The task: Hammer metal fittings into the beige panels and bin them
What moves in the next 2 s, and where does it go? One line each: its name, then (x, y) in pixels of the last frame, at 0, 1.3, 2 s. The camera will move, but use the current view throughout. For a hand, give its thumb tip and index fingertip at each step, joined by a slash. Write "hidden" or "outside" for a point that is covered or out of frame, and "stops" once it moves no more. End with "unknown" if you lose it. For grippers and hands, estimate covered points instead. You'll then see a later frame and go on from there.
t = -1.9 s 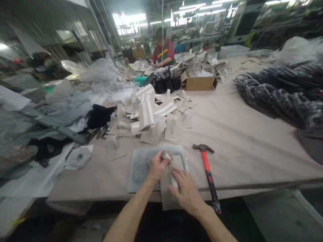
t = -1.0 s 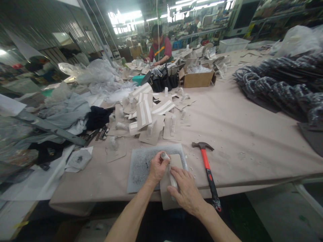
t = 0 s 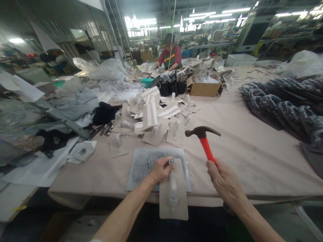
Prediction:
red and black claw hammer: (210, 159) (212, 174) (212, 174)
cylindrical metal punch: (172, 163) (171, 163) (160, 154)
left hand: (173, 167)/(175, 165) (174, 167)/(175, 164) (167, 156)/(164, 152)
right hand: (207, 162)/(209, 171) (186, 188)/(175, 178) (177, 180)/(181, 175)

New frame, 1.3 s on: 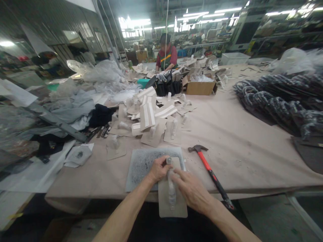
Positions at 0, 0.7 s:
cylindrical metal punch: (169, 162) (158, 153)
left hand: (172, 166)/(173, 163) (164, 155)/(162, 151)
right hand: (184, 186)/(173, 177) (175, 178)/(179, 173)

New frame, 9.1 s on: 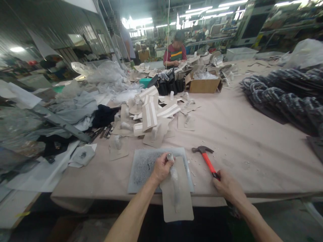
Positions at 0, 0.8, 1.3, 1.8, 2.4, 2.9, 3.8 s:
red and black claw hammer: (215, 173) (216, 155) (205, 171) (213, 173) (213, 173) (213, 173) (205, 156)
cylindrical metal punch: (170, 158) (172, 160) (173, 161) (171, 161) (162, 151) (165, 155) (170, 158)
left hand: (173, 161)/(174, 158) (173, 164)/(176, 164) (173, 165)/(177, 162) (175, 164)/(174, 160) (168, 153)/(164, 147) (170, 156)/(169, 154) (172, 162)/(174, 161)
right hand: (215, 178)/(216, 179) (209, 164)/(218, 171) (205, 174)/(210, 182) (180, 190)/(171, 187) (174, 177)/(175, 173) (177, 171)/(180, 166) (200, 163)/(206, 171)

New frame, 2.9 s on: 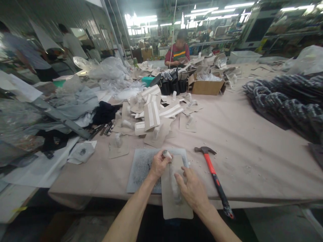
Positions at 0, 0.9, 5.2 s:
red and black claw hammer: (214, 175) (208, 159) hidden
left hand: (171, 157)/(170, 155) (173, 163)/(175, 161) unknown
right hand: (178, 172)/(181, 168) (202, 166)/(208, 173) unknown

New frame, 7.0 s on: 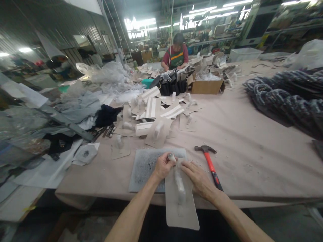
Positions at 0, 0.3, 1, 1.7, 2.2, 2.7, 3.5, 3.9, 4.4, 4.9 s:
red and black claw hammer: (213, 172) (213, 172) (214, 160) (201, 174) (205, 176) (212, 167) (218, 172) (218, 172) (216, 169) (215, 171)
cylindrical metal punch: (172, 158) (172, 157) (172, 160) (175, 162) (175, 164) (176, 162) (159, 149) (169, 153) (172, 157) (174, 158)
beige panel with handle: (180, 194) (181, 192) (181, 192) (181, 193) (180, 195) (181, 191) (175, 182) (182, 189) stops
left hand: (176, 161)/(175, 158) (176, 161)/(175, 158) (176, 164)/(177, 161) (177, 166)/(178, 164) (177, 166)/(179, 164) (177, 167)/(180, 164) (166, 150)/(164, 149) (174, 156)/(172, 151) (176, 160)/(176, 158) (177, 162)/(177, 160)
right hand: (194, 177)/(181, 169) (209, 173)/(210, 167) (210, 165)/(216, 174) (203, 175)/(209, 183) (205, 176)/(211, 183) (212, 172)/(214, 178) (184, 180)/(181, 177) (176, 176)/(176, 169) (207, 170)/(210, 167) (212, 171)/(213, 172)

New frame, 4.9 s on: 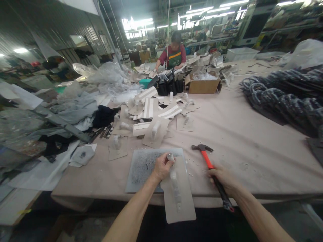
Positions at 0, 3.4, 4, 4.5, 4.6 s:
red and black claw hammer: (211, 169) (195, 168) stops
cylindrical metal punch: (171, 158) (155, 160) (148, 161) (164, 152) (165, 154)
beige panel with handle: (156, 132) (155, 131) (175, 175) (172, 181) (172, 182)
left hand: (173, 162)/(174, 159) (158, 162)/(158, 160) (152, 161)/(151, 158) (169, 155)/(168, 152) (170, 155)/(169, 152)
right hand: (208, 170)/(209, 171) (152, 131)/(158, 123) (175, 170)/(174, 159) (172, 184)/(171, 174) (173, 180)/(173, 172)

